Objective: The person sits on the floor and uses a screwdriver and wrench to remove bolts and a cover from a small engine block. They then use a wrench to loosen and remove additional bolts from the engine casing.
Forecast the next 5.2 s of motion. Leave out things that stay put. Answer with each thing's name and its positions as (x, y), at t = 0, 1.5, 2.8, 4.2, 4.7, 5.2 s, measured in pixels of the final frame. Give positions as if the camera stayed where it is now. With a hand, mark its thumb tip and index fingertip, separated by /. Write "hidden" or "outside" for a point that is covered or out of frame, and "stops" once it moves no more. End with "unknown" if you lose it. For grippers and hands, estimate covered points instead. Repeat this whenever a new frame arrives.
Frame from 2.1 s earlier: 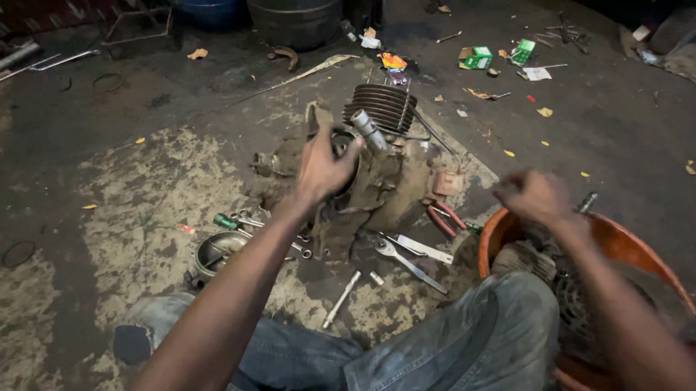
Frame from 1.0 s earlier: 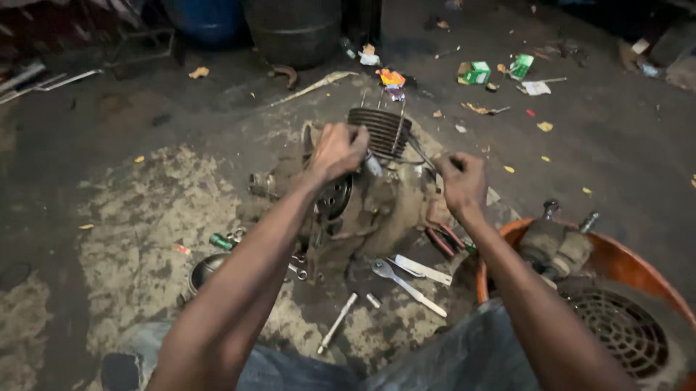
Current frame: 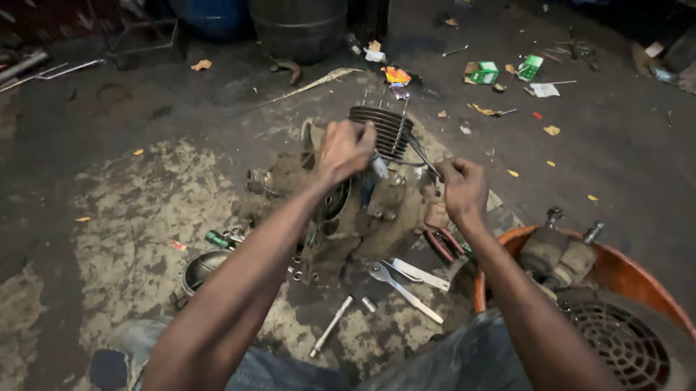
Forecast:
green-handled screwdriver: hidden hidden hidden (333, 289) (439, 152) (394, 99)
dark wrench with long silver socket: (376, 162) (269, 270) hidden (168, 278) stops
left hand: (372, 121)/(363, 147) (256, 258)/(257, 281) (203, 249)/(188, 248) (304, 240)/(308, 243) (323, 208)/(319, 202) (367, 144)/(360, 138)
right hand: (442, 165)/(443, 173) (308, 274)/(310, 270) (369, 295)/(380, 286) (336, 292)/(337, 296) (430, 159)/(438, 137) (387, 71)/(396, 58)

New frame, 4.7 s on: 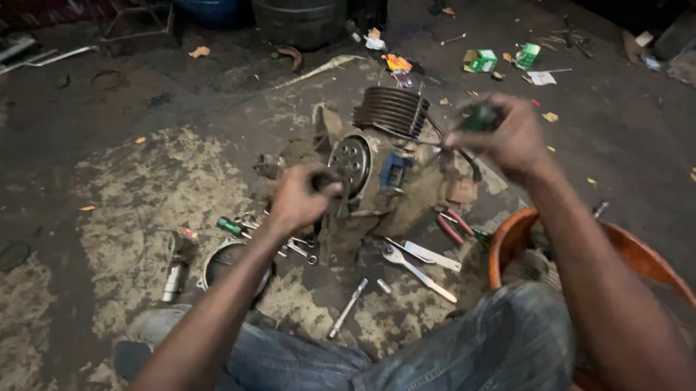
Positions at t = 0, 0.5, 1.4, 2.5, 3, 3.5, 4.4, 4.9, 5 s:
green-handled screwdriver: (459, 133) (413, 81) (383, 82) (362, 98) (352, 102) (357, 90) (352, 101) (356, 106) (358, 105)
silver ratchet wrench: (419, 274) (419, 274) (419, 274) (419, 274) (419, 274) (409, 252) outside (309, 2) outside
left hand: (341, 189)/(336, 184) (386, 126)/(378, 121) (379, 102)/(369, 95) (369, 114)/(360, 103) (375, 120)/(342, 90) (365, 92)/(364, 99) (352, 86)/(356, 98) (359, 92)/(358, 101) (360, 91)/(360, 101)
right hand: (450, 139)/(458, 118) (408, 52)/(416, 40) (369, 57)/(389, 35) (346, 72)/(359, 62) (394, 283)/(391, 279) (425, 277)/(421, 269) (384, 23)/(389, 11) (325, 27)/(326, 11) (310, 13)/outside

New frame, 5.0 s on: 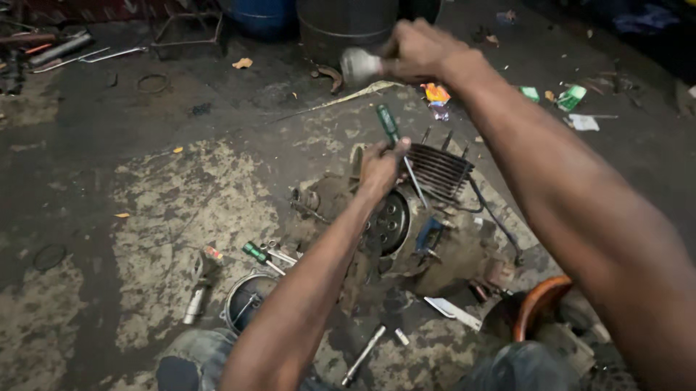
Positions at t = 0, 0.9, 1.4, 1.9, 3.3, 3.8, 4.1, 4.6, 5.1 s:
green-handled screwdriver: (401, 154) (432, 153) (421, 162) (394, 143) (397, 155) (352, 196) (348, 223) (362, 255) (353, 243)
silver ratchet wrench: (381, 67) (454, 57) (504, 134) (525, 182) (496, 302) (490, 307) (496, 315) (495, 320) (503, 319)
left hand: (406, 142)/(404, 149) (441, 149)/(426, 146) (433, 160)/(422, 153) (413, 134)/(409, 135) (403, 151)/(407, 154) (366, 199)/(363, 194) (364, 238)/(356, 231) (390, 292)/(379, 278) (368, 278)/(355, 271)
right hand: (371, 71)/(381, 53) (456, 65)/(455, 46) (507, 141)/(507, 130) (522, 183)/(525, 186) (486, 246)/(482, 237) (475, 256)/(478, 255) (479, 261)/(482, 258) (487, 269)/(493, 264) (479, 272)/(491, 266)

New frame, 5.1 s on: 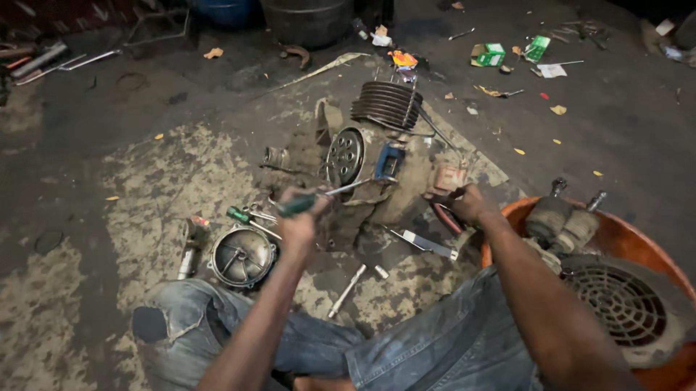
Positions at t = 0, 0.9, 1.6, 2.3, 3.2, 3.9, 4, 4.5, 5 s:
green-handled screwdriver: (324, 194) (336, 215) (349, 217) (342, 231) (369, 286) (369, 286) (369, 286) (369, 286) (367, 291)
silver ratchet wrench: (464, 238) (453, 240) (460, 240) hidden (429, 290) stops
left hand: (327, 202)/(315, 198) (338, 217)/(329, 211) (359, 220)/(346, 220) (347, 222)/(336, 222) (370, 180)/(392, 127) (368, 174)/(393, 135) (377, 163)/(395, 136) (367, 166)/(385, 139) (370, 183)/(390, 134)
right hand: (441, 202)/(453, 198) (436, 214)/(442, 209) (435, 206)/(450, 211) (430, 217)/(443, 218) (421, 237)/(424, 240) (430, 239)/(425, 237) (427, 238)/(423, 238) (423, 233)/(424, 212) (395, 280)/(391, 271)

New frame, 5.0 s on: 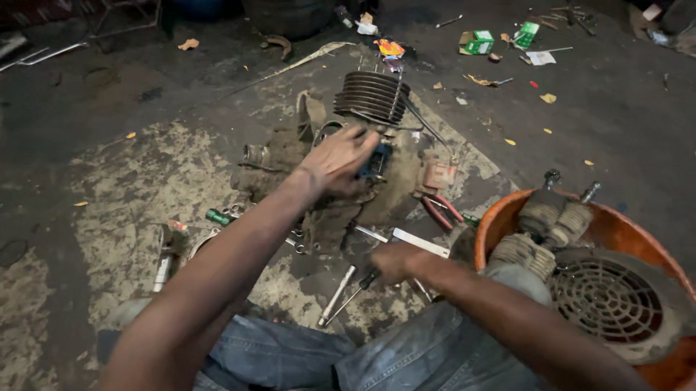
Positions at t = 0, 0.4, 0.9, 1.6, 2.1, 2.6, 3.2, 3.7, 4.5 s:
green-handled screwdriver: (357, 292) (361, 297) (387, 239) (373, 235) (367, 238) (363, 241) (371, 238) (370, 235) (361, 242)
left hand: (355, 181)/(375, 129) (353, 180)/(378, 128) (365, 153)/(383, 136) (355, 172)/(387, 132) (355, 180)/(376, 133) (359, 181)/(380, 141) (382, 154)/(401, 134) (365, 181)/(398, 142) (354, 180)/(393, 130)
right hand: (385, 280)/(381, 271) (387, 282)/(386, 276) (398, 264)/(389, 258) (375, 255)/(368, 249) (370, 257)/(361, 254) (366, 259)/(358, 257) (376, 257)/(369, 258) (372, 249)/(369, 249) (368, 259)/(358, 250)

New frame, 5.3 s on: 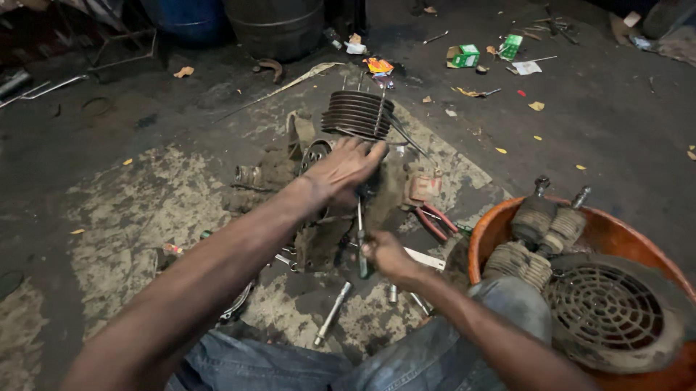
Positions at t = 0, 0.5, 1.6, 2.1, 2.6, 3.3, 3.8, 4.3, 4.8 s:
green-handled screwdriver: (361, 237) (357, 246) (365, 253) (369, 256) (375, 258) (375, 264) (371, 264) (370, 264) (382, 283)
left hand: (346, 195)/(378, 145) (357, 193)/(396, 142) (383, 169)/(404, 150) (389, 177)/(404, 154) (383, 169)/(397, 145) (378, 168)/(394, 151) (375, 178)/(395, 150) (375, 168)/(396, 154) (348, 219)/(329, 140)
right hand: (360, 246)/(351, 244) (356, 255)/(352, 251) (367, 265)/(368, 256) (370, 271)/(368, 259) (390, 282)/(386, 273) (392, 282)/(388, 275) (387, 279)/(386, 273) (395, 282)/(392, 272) (391, 268)/(388, 257)

